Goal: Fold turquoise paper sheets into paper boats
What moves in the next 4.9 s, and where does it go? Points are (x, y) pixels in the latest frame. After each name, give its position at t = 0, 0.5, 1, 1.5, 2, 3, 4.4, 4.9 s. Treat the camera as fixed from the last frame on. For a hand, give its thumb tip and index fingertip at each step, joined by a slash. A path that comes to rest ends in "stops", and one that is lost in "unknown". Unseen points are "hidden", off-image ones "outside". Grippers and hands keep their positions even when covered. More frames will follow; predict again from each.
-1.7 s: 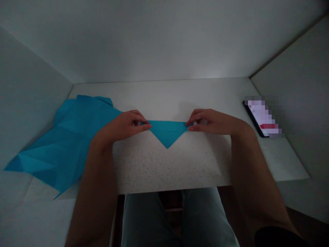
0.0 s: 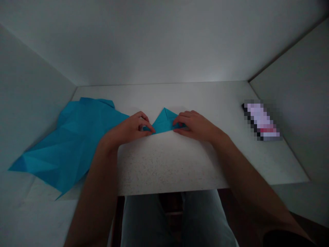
small folded turquoise paper: (166, 122) (174, 120) (174, 122) (171, 123) (174, 120) (173, 121) (173, 120) (173, 108)
left hand: (152, 134)/(153, 132) (152, 130)/(149, 122) (155, 131)/(156, 127) (157, 128)/(158, 126) (160, 130)/(158, 126) (160, 130)/(157, 127) (159, 129)/(157, 124) (151, 111)/(151, 113)
right hand: (175, 130)/(174, 127) (172, 136)/(166, 128) (170, 137)/(164, 128) (177, 126)/(169, 121) (193, 123)/(196, 117) (195, 122)/(192, 122) (191, 125)/(188, 119) (194, 106)/(195, 104)

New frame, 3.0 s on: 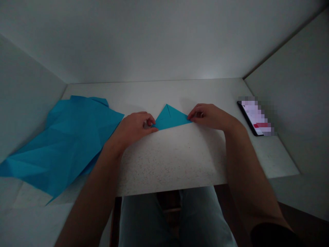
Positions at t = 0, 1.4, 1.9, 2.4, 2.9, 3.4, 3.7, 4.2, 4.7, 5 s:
small folded turquoise paper: (170, 119) (169, 118) (169, 105) (174, 109) (173, 123) (166, 117) (166, 117) (170, 118) (170, 117) (173, 117)
left hand: (156, 129)/(154, 125) (155, 127)/(153, 122) (146, 109)/(146, 111) (159, 117)/(154, 118) (170, 126)/(168, 120) (163, 121)/(161, 116) (159, 117)/(158, 108) (161, 117)/(162, 104) (158, 117)/(161, 102) (162, 118)/(165, 105)
right hand: (191, 119)/(188, 120) (188, 122)/(185, 117) (190, 103)/(192, 101) (192, 96)/(192, 97) (185, 103)/(182, 100) (163, 123)/(170, 122) (171, 117)/(172, 119) (171, 116)/(172, 117) (174, 112)/(169, 107) (173, 113)/(170, 107)

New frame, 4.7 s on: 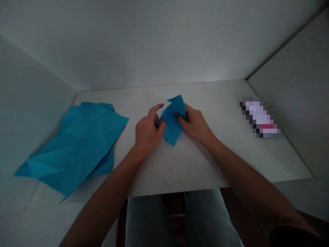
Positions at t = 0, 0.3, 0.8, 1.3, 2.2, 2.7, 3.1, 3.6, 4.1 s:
small folded turquoise paper: (173, 120) (175, 120) (171, 121) (166, 111) (166, 110) (166, 106) (162, 105) (162, 107) (162, 108)
left hand: (161, 120)/(163, 106) (164, 121)/(167, 109) (158, 118)/(164, 110) (152, 110)/(149, 109) (163, 112)/(154, 103) (167, 117)/(153, 103) (168, 118)/(144, 95) (165, 119)/(157, 105) (165, 119)/(158, 105)
right hand: (176, 115)/(172, 111) (176, 116)/(172, 110) (180, 114)/(170, 106) (178, 111)/(175, 103) (175, 116)/(171, 111) (174, 112)/(172, 109) (175, 113)/(171, 106) (265, 122)/(269, 117) (250, 122)/(264, 117)

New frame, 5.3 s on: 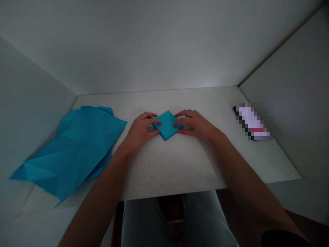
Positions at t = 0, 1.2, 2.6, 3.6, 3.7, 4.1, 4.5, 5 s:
left hand: (159, 130)/(161, 125) (154, 125)/(152, 127) (156, 128)/(163, 130) (153, 128)/(157, 125) (153, 129)/(157, 123) (156, 129)/(153, 124) (156, 123)/(154, 120) (156, 130)/(158, 129)
right hand: (178, 130)/(174, 126) (179, 121)/(180, 122) (172, 134)/(165, 128) (180, 121)/(179, 118) (178, 123)/(178, 120) (177, 124)/(178, 123) (179, 119)/(178, 113) (181, 129)/(177, 130)

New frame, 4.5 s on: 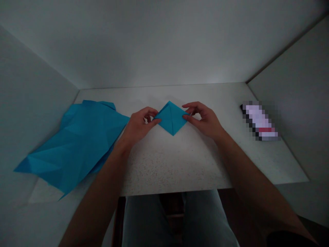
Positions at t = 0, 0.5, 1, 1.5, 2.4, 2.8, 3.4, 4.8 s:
small folded turquoise paper: (171, 118) (172, 124) (173, 125) (175, 131) (172, 133) (173, 133) (172, 131) (174, 105)
left hand: (159, 119)/(157, 117) (159, 127)/(161, 126) (163, 128)/(160, 120) (161, 129)/(163, 128) (167, 132)/(168, 127) (171, 136)/(167, 129) (172, 136)/(168, 124) (168, 105)/(165, 103)
right hand: (184, 117)/(182, 110) (184, 127)/(180, 128) (181, 127)/(185, 119) (186, 127)/(186, 126) (175, 134)/(169, 129) (174, 140)/(169, 127) (171, 141)/(170, 124) (188, 117)/(180, 101)

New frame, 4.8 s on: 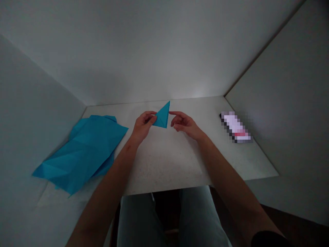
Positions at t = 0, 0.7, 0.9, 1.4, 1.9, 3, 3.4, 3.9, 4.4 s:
small folded turquoise paper: (163, 117) (166, 127) (164, 126) (163, 127) (161, 126) (159, 127) (163, 131) (167, 131) (164, 123)
left hand: (158, 117)/(157, 116) (165, 127)/(164, 119) (166, 129)/(164, 119) (169, 134)/(165, 119) (160, 127)/(165, 121) (162, 128)/(168, 119) (165, 136)/(169, 120) (167, 142)/(166, 125) (161, 132)/(155, 130)
right hand: (172, 126)/(168, 114) (163, 134)/(162, 122) (163, 135)/(162, 120) (166, 132)/(163, 121) (166, 131)/(162, 122) (166, 130)/(165, 125) (165, 135)/(165, 131) (167, 137)/(166, 131) (169, 132)/(171, 128)

